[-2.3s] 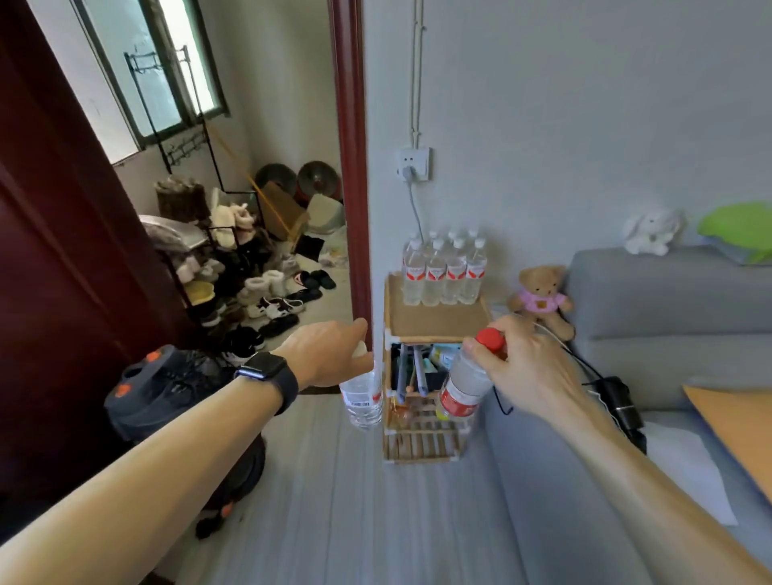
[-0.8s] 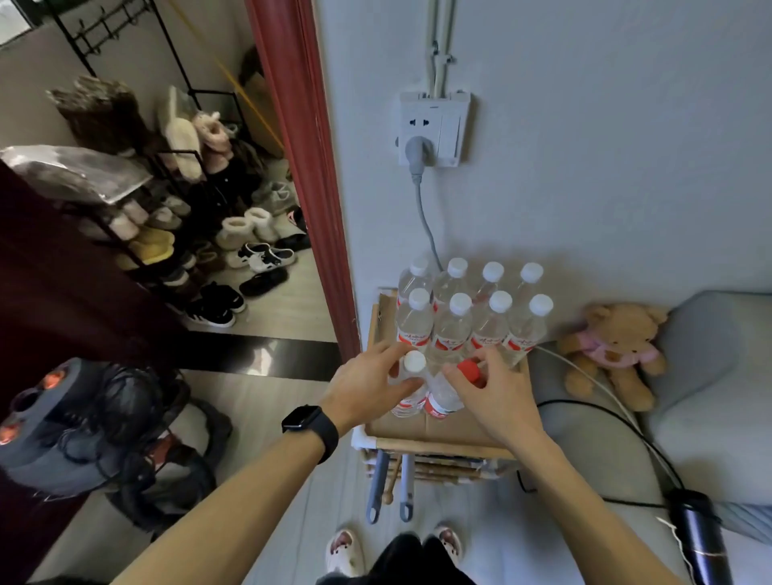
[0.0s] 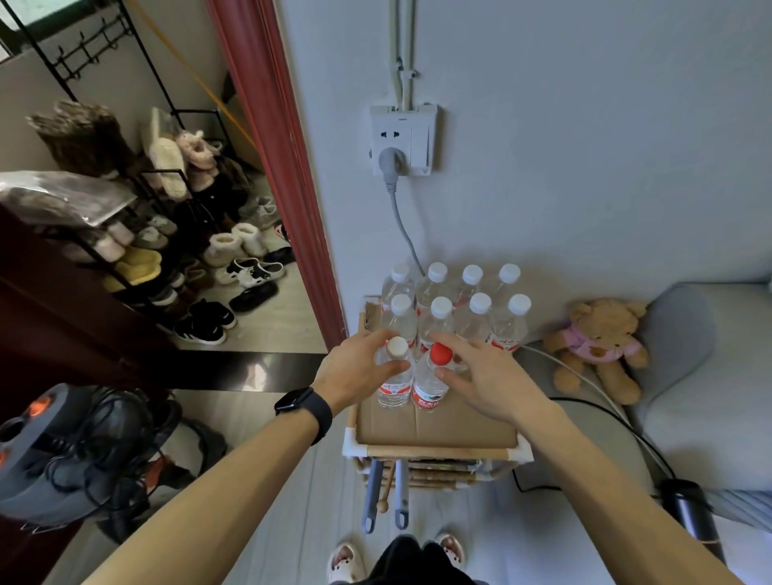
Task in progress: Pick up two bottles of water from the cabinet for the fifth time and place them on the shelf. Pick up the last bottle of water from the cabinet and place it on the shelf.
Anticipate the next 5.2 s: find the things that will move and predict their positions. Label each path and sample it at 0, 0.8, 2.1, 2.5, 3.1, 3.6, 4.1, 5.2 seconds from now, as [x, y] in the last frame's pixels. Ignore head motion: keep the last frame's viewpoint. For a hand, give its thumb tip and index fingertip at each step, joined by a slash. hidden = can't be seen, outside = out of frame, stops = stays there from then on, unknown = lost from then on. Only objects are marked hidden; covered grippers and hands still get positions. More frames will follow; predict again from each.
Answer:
left hand: [409, 360]/[401, 338] [412, 377]/[389, 338] [413, 380]/[390, 342] [411, 384]/[385, 345] [255, 545]/[238, 523] unknown
right hand: [435, 368]/[431, 331] [421, 392]/[437, 350] [423, 391]/[438, 357] [428, 402]/[441, 369] [323, 473]/[318, 467] unknown

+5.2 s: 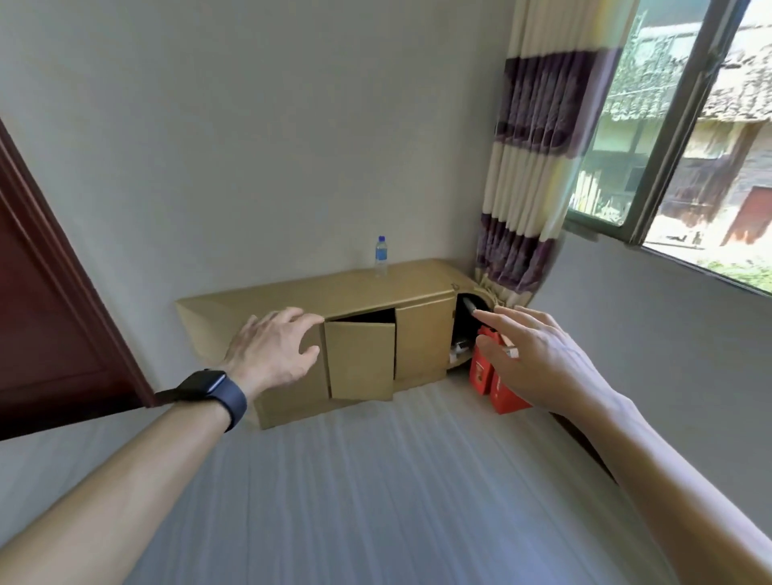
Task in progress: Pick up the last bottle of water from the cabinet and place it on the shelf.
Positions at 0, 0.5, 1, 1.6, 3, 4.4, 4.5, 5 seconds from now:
water bottle with blue cap: [381, 257] [381, 257] [381, 257] [381, 257] [395, 250] outside outside hidden
left hand: [317, 344]/[322, 314] [333, 266]/[330, 256] [353, 248]/[351, 243] [378, 250]/[376, 249] [402, 237]/[399, 233] [633, 579]/[673, 576] outside unknown
right hand: [482, 334]/[476, 305] [426, 254]/[424, 243] [414, 229]/[413, 224] [411, 247]/[411, 245] [416, 240]/[423, 237] outside outside unknown

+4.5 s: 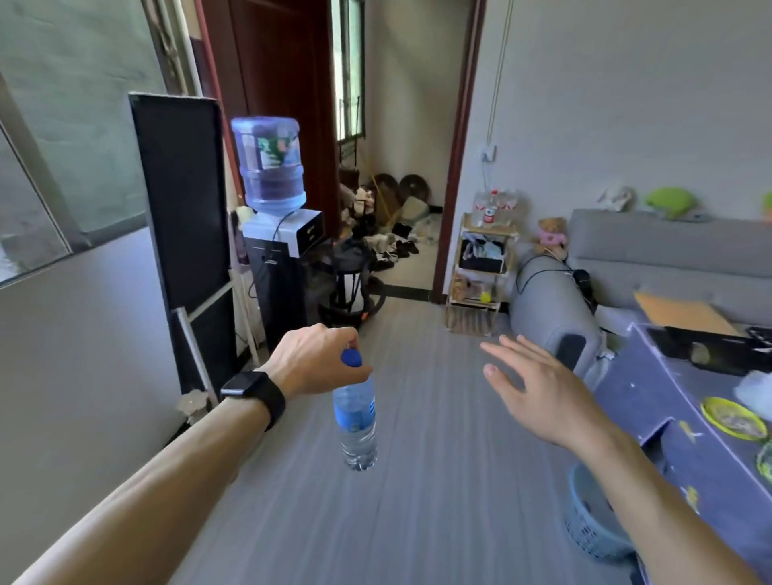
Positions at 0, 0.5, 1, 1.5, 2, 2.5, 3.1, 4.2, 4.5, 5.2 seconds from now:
water bottle with blue cap: [355, 411] [406, 304] [447, 240] [463, 211] [486, 211] [504, 205] stops
left hand: [366, 364]/[347, 355] [421, 272]/[410, 266] [459, 217]/[449, 214] [473, 195]/[467, 193] [495, 195]/[491, 193] [509, 194]/[508, 192] [502, 178]/[501, 178] [493, 188]/[489, 184] stops
right hand: [487, 366]/[480, 340] [500, 291]/[498, 281] [520, 219]/[518, 216] [520, 196]/[518, 197] [520, 196]/[517, 200] [510, 199]/[510, 199] [503, 198]/[503, 191] [500, 191]/[506, 192] stops

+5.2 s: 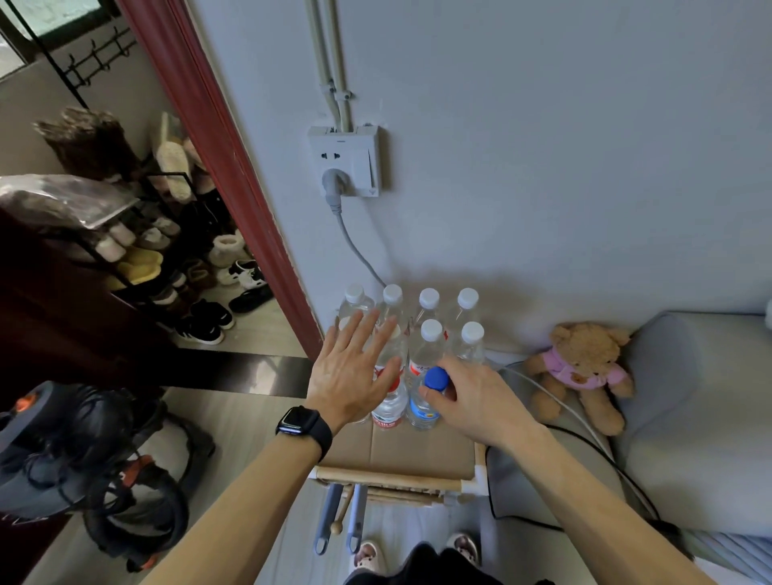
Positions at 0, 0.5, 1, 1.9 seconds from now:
right hand: [423, 386]/[442, 385] [422, 384]/[441, 388] [421, 388]/[439, 380] [419, 405]/[437, 359]

